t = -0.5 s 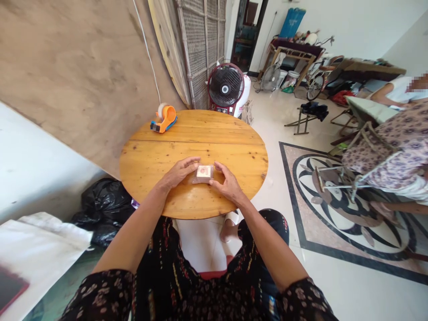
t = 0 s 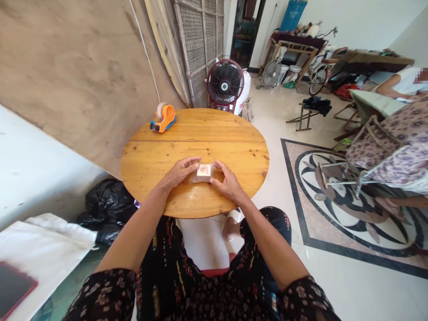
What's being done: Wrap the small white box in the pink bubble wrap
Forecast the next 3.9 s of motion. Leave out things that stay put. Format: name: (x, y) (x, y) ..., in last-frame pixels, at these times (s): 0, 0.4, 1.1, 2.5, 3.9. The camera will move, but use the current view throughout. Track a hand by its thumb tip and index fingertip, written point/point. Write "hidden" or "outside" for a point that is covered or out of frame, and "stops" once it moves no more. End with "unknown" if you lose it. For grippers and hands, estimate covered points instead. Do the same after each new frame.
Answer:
left hand: (200, 165)/(202, 160) (201, 167)/(203, 160) (202, 166)/(202, 160) (199, 163)/(199, 160) (193, 160)/(193, 165)

